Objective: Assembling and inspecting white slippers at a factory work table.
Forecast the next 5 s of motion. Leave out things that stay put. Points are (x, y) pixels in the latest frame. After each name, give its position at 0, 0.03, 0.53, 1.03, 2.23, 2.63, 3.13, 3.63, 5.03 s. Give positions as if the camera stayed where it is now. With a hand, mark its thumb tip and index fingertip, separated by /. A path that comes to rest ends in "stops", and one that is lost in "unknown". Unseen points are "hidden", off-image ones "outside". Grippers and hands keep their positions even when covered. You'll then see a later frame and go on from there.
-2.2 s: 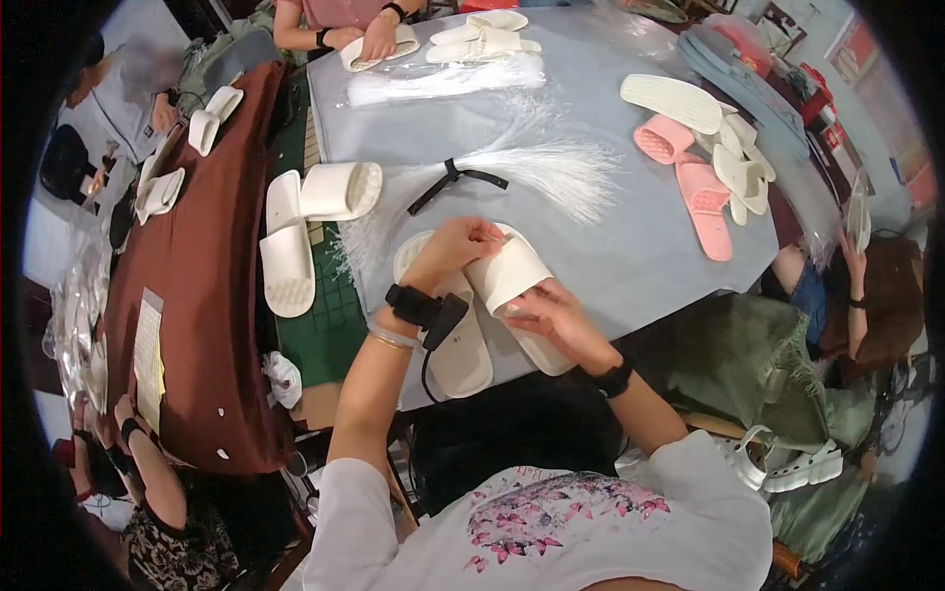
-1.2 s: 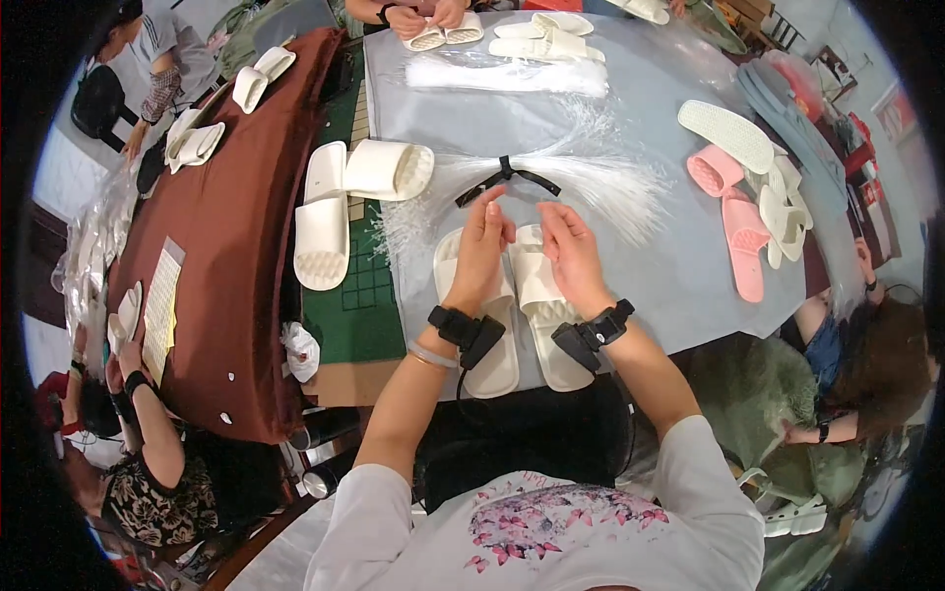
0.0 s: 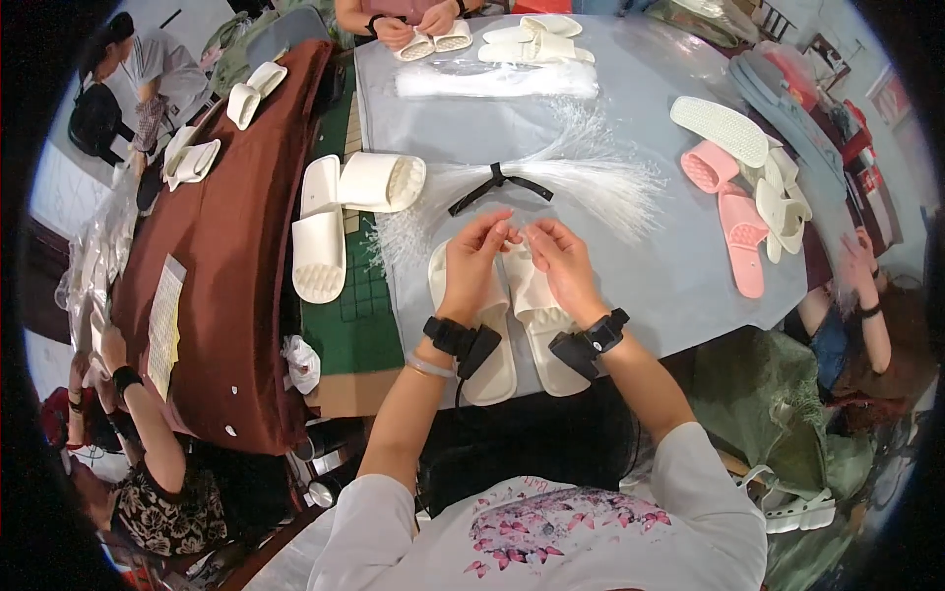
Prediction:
white slipper: (475, 325) (475, 325) (475, 325) (475, 325) (475, 325) (475, 325) (475, 325) (475, 325) (733, 163)
white slipper: (543, 318) (543, 318) (543, 318) (543, 318) (543, 318) (543, 318) (543, 318) (543, 318) (751, 174)
left hand: (503, 223)/(509, 213) (502, 224)/(509, 214) (502, 229)/(507, 224) (501, 229)/(508, 227) (515, 228)/(518, 229) (519, 232)/(523, 234) (506, 225)/(512, 226) (507, 225)/(512, 225) (503, 343)/(496, 310)
right hand: (534, 231)/(524, 232) (533, 231)/(524, 233) (527, 237)/(519, 235) (522, 240)/(514, 236) (530, 235)/(525, 236) (531, 236)/(526, 236) (528, 236)/(522, 235) (527, 239)/(523, 238) (723, 152)/(723, 137)

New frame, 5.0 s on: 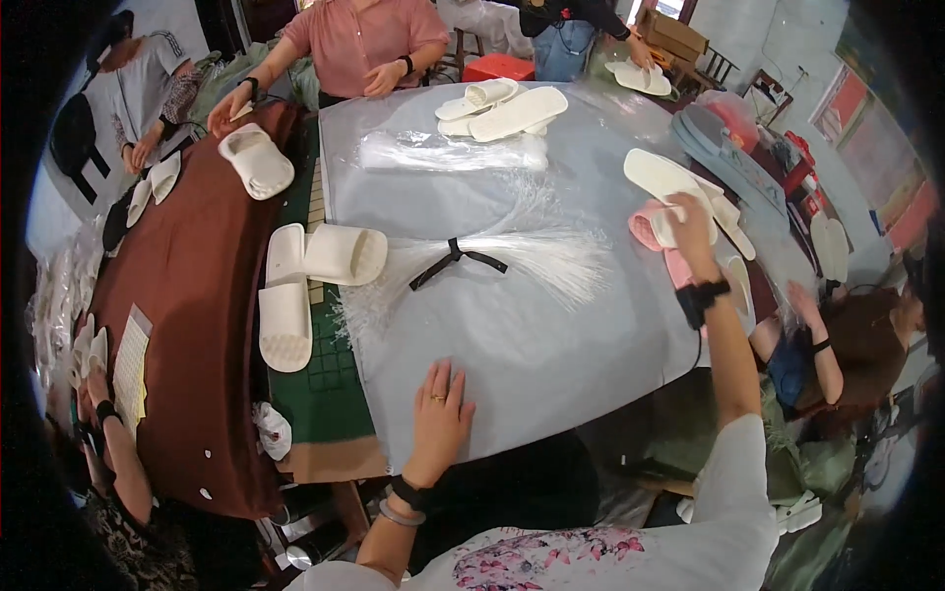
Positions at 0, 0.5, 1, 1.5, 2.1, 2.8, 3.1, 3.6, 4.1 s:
white slipper: (697, 233) (730, 316) stops
white slipper: (343, 254) (343, 254) (343, 254) (343, 254) (343, 254) (347, 252) (352, 255) (326, 210) (463, 297)
white slipper: (285, 300) (285, 300) (285, 300) (285, 300) (285, 300) (285, 300) (285, 300) (341, 310) (490, 363)
left hand: (471, 407)/(462, 377) (471, 326)/(453, 276) (483, 281)/(456, 241) (484, 271)/(460, 227) (321, 284)/(295, 253) (328, 279)/(316, 262) (332, 277)/(326, 270) (298, 239)/(295, 259) (421, 290)/(427, 309)
right hand: (671, 213)/(671, 198) (595, 209)/(601, 215) (727, 243)/(726, 245) (631, 404)/(625, 397) (564, 379)/(557, 369) (556, 397)/(548, 385) (555, 406)/(547, 393) (556, 403)/(551, 392) (624, 406)/(613, 407)

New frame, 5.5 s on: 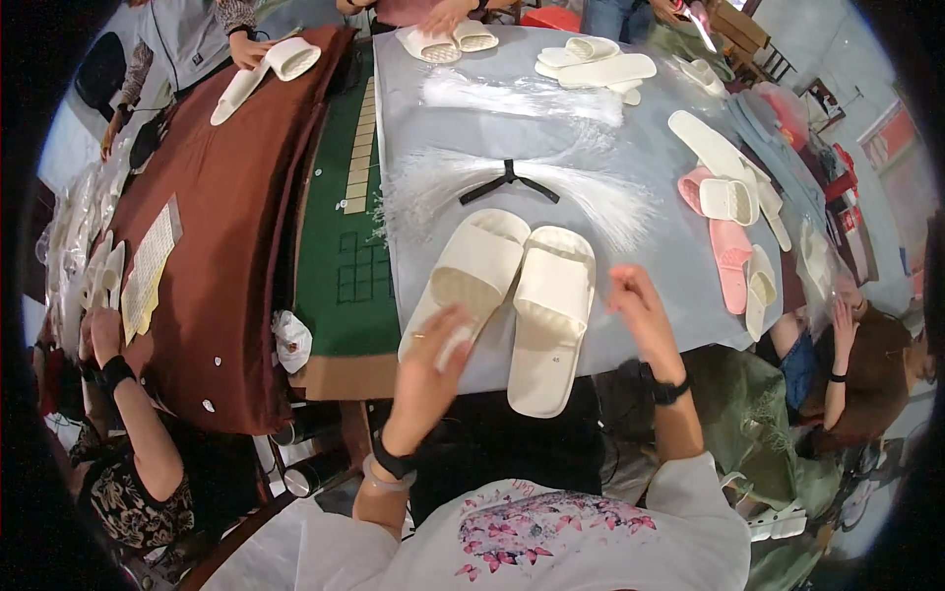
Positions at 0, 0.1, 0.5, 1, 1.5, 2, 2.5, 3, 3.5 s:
white slipper: (467, 281) (466, 288) (475, 290) (471, 294) (471, 294) (474, 281) (475, 286) (479, 312) (484, 325)
thin clear plastic tie: hidden hidden hidden hidden (498, 293) (487, 249) (468, 262) (467, 283) (512, 271)
left hand: (467, 347)/(465, 315) (438, 348)/(426, 315) (497, 397)/(488, 364) (449, 355)/(466, 342) (478, 304)/(494, 296) (475, 279)/(487, 283) (479, 284)/(492, 289) (488, 307)/(502, 307) (487, 332)/(500, 325)
right hand: (618, 284)/(611, 277) (629, 308)/(619, 299) (586, 369)/(566, 378) (575, 420)/(560, 428) (659, 291)/(648, 309) (489, 217)/(496, 229) (463, 248)/(470, 240) (460, 259)/(472, 267) (522, 230)/(516, 232)

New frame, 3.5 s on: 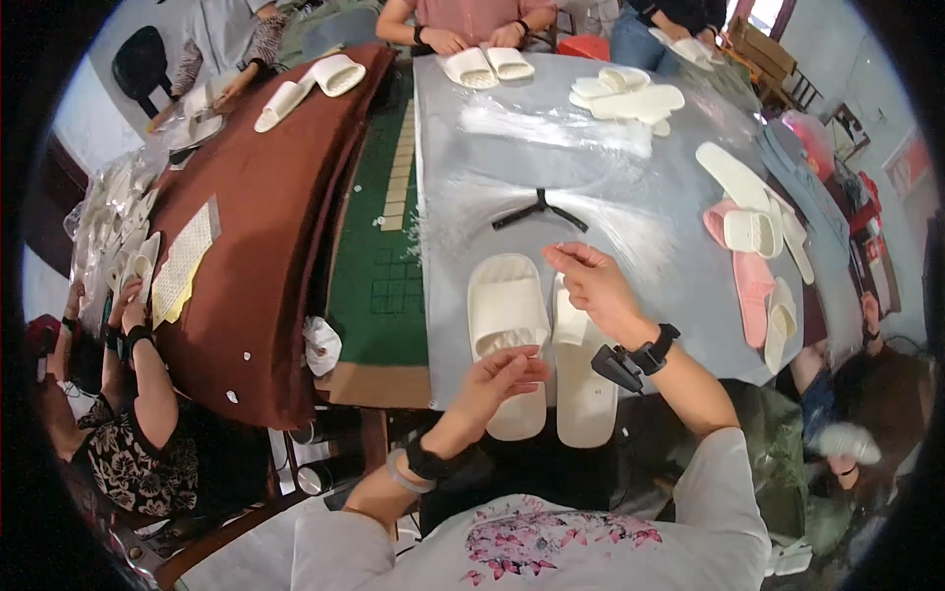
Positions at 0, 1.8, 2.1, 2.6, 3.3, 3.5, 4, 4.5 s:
white slipper: (586, 359) (595, 336) (597, 334) (596, 348) stops
thin clear plastic tie: (543, 295) hidden hidden (579, 280) (569, 257) (572, 259) (569, 268) (560, 269)
left hand: (515, 351)/(528, 347) (590, 327)/(599, 315) (593, 315)/(598, 302) (578, 271)/(574, 262) (549, 241)/(560, 240) (554, 249)/(567, 246) (557, 273)/(564, 268) (549, 273)/(551, 268)
right hand: (555, 257)/(549, 259) (583, 352)/(579, 357) (586, 349)/(577, 346) (633, 320)/(616, 313) (584, 269)/(573, 270) (586, 269)/(573, 269) (581, 268)/(572, 268) (575, 273)/(566, 274)

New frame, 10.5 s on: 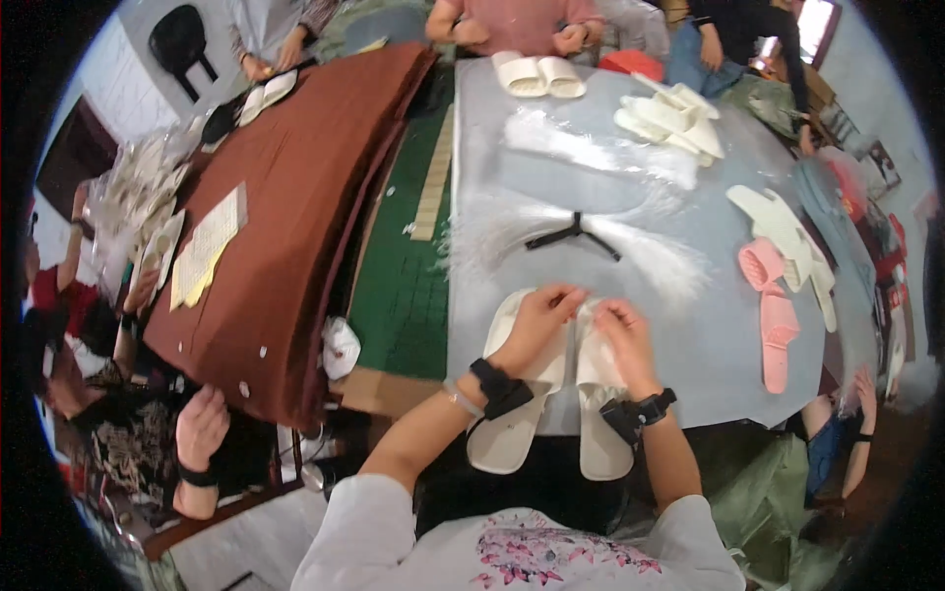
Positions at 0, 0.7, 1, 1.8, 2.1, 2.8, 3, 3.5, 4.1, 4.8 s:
thin clear plastic tie: (589, 300) (594, 302) (597, 302) (592, 304) (587, 300) (584, 302) (581, 293) (572, 290) (574, 282) (570, 281)
left hand: (582, 295)/(584, 299) (585, 295)/(590, 297) (586, 296)/(592, 297) (581, 298)/(586, 298) (573, 296)/(579, 296) (572, 300)/(576, 301) (571, 291)/(578, 294) (566, 288)/(572, 293) (563, 282)/(570, 285) (561, 281)/(568, 282)
right hand: (600, 315)/(596, 311) (605, 312)/(601, 308) (606, 311)/(602, 309) (603, 312)/(598, 307) (599, 314)/(596, 308) (594, 319)/(591, 313) (602, 311)/(598, 305) (635, 496)/(629, 447) (674, 586)/(679, 553) (699, 589)/(680, 565)

